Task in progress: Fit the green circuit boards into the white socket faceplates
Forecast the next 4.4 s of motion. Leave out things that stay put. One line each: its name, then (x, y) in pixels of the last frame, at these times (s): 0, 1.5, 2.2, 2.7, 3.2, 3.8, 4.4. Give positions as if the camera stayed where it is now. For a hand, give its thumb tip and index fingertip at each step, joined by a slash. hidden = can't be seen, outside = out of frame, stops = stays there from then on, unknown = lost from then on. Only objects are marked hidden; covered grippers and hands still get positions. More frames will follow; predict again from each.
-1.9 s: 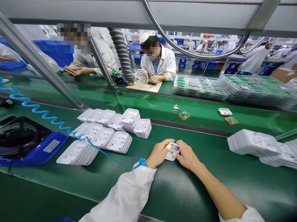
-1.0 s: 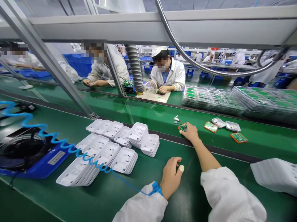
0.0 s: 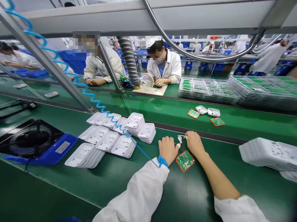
green circuit board with orange rim: (185, 160) (182, 161) (181, 162) (180, 162) (174, 161) (185, 172) (191, 176)
white socket faceplate: (147, 130) (147, 130) (147, 130) (147, 130) (147, 130) (175, 150) (180, 153)
left hand: (178, 145)/(174, 144) (181, 149)/(183, 149) (181, 150)/(183, 152) (180, 149)/(182, 151) (161, 140)/(160, 136) (175, 157)/(176, 156) (173, 153)/(176, 145)
right hand: (189, 137)/(186, 137) (188, 148)/(185, 150) (188, 150)/(185, 152) (187, 149)/(183, 150) (178, 143)/(182, 144) (190, 151)/(190, 151) (188, 155)/(183, 151)

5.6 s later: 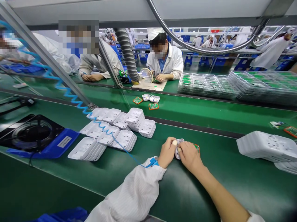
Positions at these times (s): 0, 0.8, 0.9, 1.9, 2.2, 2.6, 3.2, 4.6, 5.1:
green circuit board with orange rim: (196, 149) (195, 149) (195, 149) hidden hidden hidden (194, 135) (157, 100) (157, 100)
white socket faceplate: (179, 149) (179, 149) (178, 150) (178, 149) (178, 151) (181, 154) (186, 120) (183, 100) (183, 100)
green circuit board with orange rim: (291, 131) (291, 131) (291, 131) (291, 131) (291, 131) (291, 131) (291, 131) (182, 152) (181, 149)
left hand: (175, 142)/(177, 142) (175, 143)/(178, 142) (175, 143)/(177, 142) (172, 142)/(175, 139) (173, 143)/(178, 140) (177, 146)/(184, 143) (173, 140)/(174, 136) (174, 142)/(177, 137) (193, 165)/(195, 162)
right hand: (181, 149)/(179, 150) (182, 149)/(180, 150) (182, 150)/(179, 151) (182, 153)/(182, 152) (181, 152)/(181, 154) (184, 155)/(181, 150) (187, 123)/(188, 121) (206, 143)/(204, 140) (201, 143)/(200, 144)

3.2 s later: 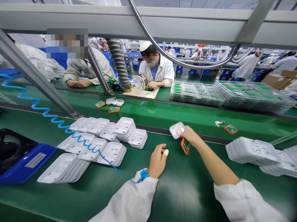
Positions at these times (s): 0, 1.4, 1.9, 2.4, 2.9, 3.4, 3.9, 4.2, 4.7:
green circuit board with orange rim: (186, 146) (115, 113) stops
white socket faceplate: (177, 130) (173, 113) stops
green circuit board with orange rim: (231, 129) (175, 163) (171, 160) (177, 171) (176, 172) (164, 158) (165, 158) (166, 159) (177, 167)
left hand: (166, 150)/(166, 145) (167, 152)/(170, 146) (186, 176)/(189, 173) (180, 158)/(181, 159) (179, 160)/(182, 161) (179, 159)/(182, 162) (181, 161)/(182, 165) (180, 162)/(181, 168) (172, 159)/(176, 151)
right hand: (180, 132)/(180, 129) (198, 152)/(197, 148) (193, 151)/(193, 152) (186, 163)/(183, 165) (189, 160)/(184, 161) (189, 160)/(184, 161) (189, 162)/(184, 163) (186, 164)/(182, 165) (182, 142)/(180, 139)

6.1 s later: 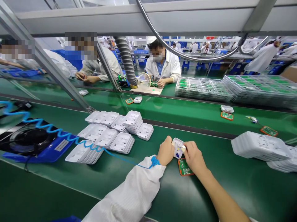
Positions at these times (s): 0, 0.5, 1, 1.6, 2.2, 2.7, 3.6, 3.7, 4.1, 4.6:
green circuit board with orange rim: (186, 167) (188, 169) (190, 161) (192, 152) (191, 152) (194, 151) (186, 168) (186, 167) (185, 166) (209, 114)
white socket faceplate: (178, 148) (177, 155) (176, 152) (177, 152) (177, 153) (177, 152) (178, 155) (179, 154) (178, 152) (217, 114)
left hand: (172, 145)/(174, 143) (176, 149)/(178, 146) (174, 145)/(175, 144) (174, 145)/(177, 145) (174, 146)/(177, 146) (173, 145)/(175, 144) (176, 148)/(182, 146) (176, 147)/(181, 146) (177, 145)/(181, 145) (175, 144)/(175, 140)
right hand: (185, 149)/(183, 148) (184, 151)/(181, 150) (181, 152)/(179, 150) (181, 151)/(179, 152) (180, 153)/(178, 155) (181, 155)/(180, 153) (182, 158)/(179, 149) (182, 158)/(180, 151) (182, 157)/(182, 153) (211, 117)/(217, 114)

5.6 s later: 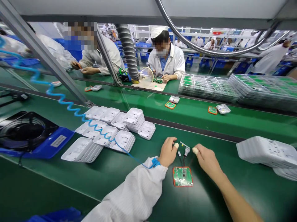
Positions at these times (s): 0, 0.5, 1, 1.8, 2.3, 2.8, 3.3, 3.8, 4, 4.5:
green circuit board with orange rim: (182, 176) (182, 178) (182, 173) (182, 173) (182, 173) (183, 174) (178, 172) (182, 171) (187, 174) (189, 177)
white socket faceplate: (147, 129) (147, 129) (147, 129) (147, 129) (147, 129) (147, 129) (147, 129) (151, 128) (173, 144) (179, 152)
left hand: (175, 145)/(177, 141) (183, 156)/(180, 155) (183, 155)/(185, 155) (185, 161)/(185, 159) (184, 160)/(184, 160) (182, 159)/(184, 162) (178, 154)/(177, 147) (155, 135)/(156, 135) (176, 151)/(176, 151) (171, 146)/(173, 146)
right hand: (194, 150)/(194, 155) (191, 149)/(188, 149) (194, 158)/(189, 158) (194, 158)/(190, 159) (193, 159)/(189, 161) (191, 161)/(188, 163) (191, 151)/(189, 143) (189, 154)/(189, 152) (191, 154)/(193, 155) (190, 159)/(186, 156)

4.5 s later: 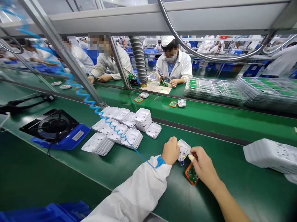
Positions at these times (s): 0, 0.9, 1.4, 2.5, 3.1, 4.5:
green circuit board with orange rim: (193, 173) (199, 175) (199, 174) (205, 161) (205, 159) hidden
white socket faceplate: (183, 150) (188, 158) (187, 158) (188, 155) (188, 155) (184, 154)
left hand: (176, 145)/(178, 145) (187, 154)/(189, 147) (185, 152)/(186, 150) (184, 148)/(185, 149) (184, 148)/(185, 148) (180, 150)/(183, 145)
right hand: (194, 156)/(190, 153) (199, 155)/(192, 153) (194, 154)/(192, 148) (188, 155)/(187, 157) (190, 155)/(188, 155) (188, 157)/(190, 158)

